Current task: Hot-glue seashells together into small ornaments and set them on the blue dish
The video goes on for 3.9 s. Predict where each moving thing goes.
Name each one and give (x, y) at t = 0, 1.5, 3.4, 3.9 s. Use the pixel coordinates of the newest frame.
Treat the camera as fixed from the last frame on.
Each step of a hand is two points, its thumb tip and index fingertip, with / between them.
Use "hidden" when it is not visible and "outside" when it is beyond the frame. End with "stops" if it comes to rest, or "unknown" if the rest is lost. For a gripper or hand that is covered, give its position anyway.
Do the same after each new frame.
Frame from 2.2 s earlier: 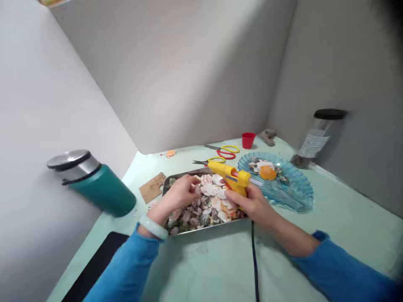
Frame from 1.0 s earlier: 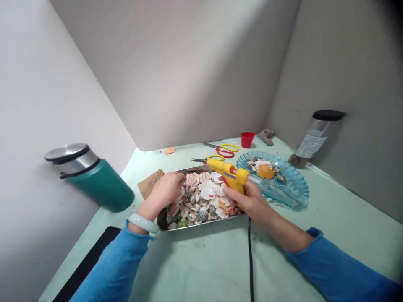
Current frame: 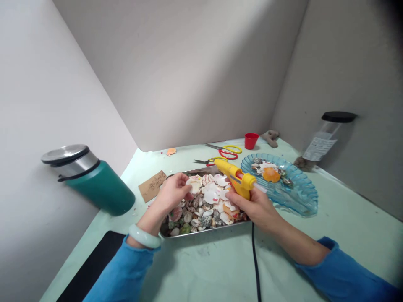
yellow hot glue gun: (238, 178) (233, 179) (224, 191) (223, 192)
left hand: (189, 187)/(190, 185) (188, 178)/(196, 176) unknown
right hand: (225, 193)/(228, 188) (224, 192)/(228, 187) (216, 203)/(214, 205) (216, 205)/(213, 204)

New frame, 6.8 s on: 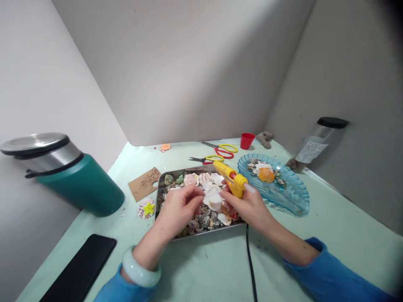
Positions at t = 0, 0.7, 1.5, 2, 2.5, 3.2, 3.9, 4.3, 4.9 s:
yellow hot glue gun: (232, 179) (231, 184) (225, 189) (228, 187) (226, 190) (227, 190) stops
white seashell: hidden (212, 199) (197, 190) (196, 188) stops
left hand: (201, 197)/(202, 199) (212, 193)/(212, 199) (200, 187)/(200, 189) (196, 187)/(198, 188) (198, 187)/(200, 188) (195, 186)/(199, 183) (197, 187)/(201, 185) stops
right hand: (221, 191)/(223, 186) (219, 198)/(217, 191) (218, 205)/(214, 205) (218, 201)/(215, 203) (218, 204)/(213, 202) (218, 203)/(214, 200) (218, 204)/(215, 203) (218, 203)/(214, 201) (219, 201)/(213, 201)

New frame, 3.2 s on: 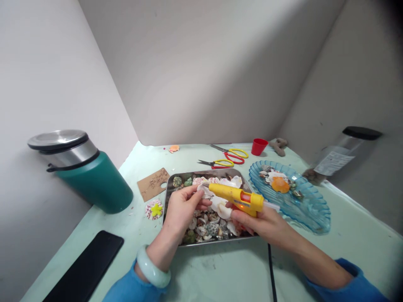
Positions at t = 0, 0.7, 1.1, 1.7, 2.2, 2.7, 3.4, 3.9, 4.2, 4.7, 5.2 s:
yellow hot glue gun: (241, 198) (240, 198) (240, 198) (243, 196) (246, 192) stops
white seashell: (205, 192) (206, 193) (206, 192) (207, 192) (204, 188) (202, 189) (201, 186) stops
left hand: (205, 191)/(209, 188) (207, 192)/(211, 190) (209, 191)/(211, 190) (210, 191)/(211, 190) (206, 189)/(208, 189) (203, 187)/(204, 185) (200, 184)/(198, 183) (200, 184)/(198, 183) stops
right hand: (231, 212)/(225, 207) (231, 213)/(227, 211) (231, 212)/(225, 209) (232, 209)/(225, 209) (234, 205)/(229, 206) (236, 206)/(231, 207) stops

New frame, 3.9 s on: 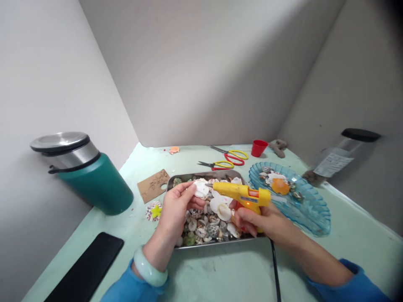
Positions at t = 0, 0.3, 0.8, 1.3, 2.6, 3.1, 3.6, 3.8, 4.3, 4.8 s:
yellow hot glue gun: (247, 195) (248, 194) (248, 193) (248, 193) (242, 200) stops
right hand: (236, 208)/(232, 210) (237, 207)/(232, 209) (237, 207)/(233, 209) (237, 207)/(233, 209) (231, 214)/(229, 215) stops

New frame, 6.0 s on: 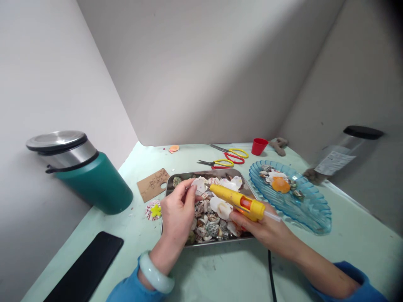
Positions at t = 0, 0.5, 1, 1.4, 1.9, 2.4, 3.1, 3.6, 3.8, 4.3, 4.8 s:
right hand: (230, 212)/(231, 216) (230, 212)/(236, 219) (229, 213)/(236, 218) (230, 213)/(237, 218) (230, 212)/(239, 219) (230, 213)/(237, 218) (230, 213)/(236, 218) (229, 212)/(232, 215) stops

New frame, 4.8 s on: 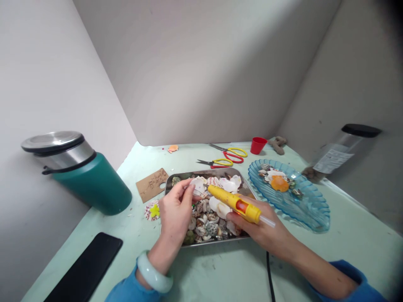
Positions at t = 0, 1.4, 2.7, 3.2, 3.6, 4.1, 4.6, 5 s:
white seashell: (199, 185) (199, 186) (200, 188) (205, 192) stops
left hand: (194, 185)/(193, 181) (194, 184)/(192, 182) (197, 184)/(194, 184) (203, 188)/(200, 189) stops

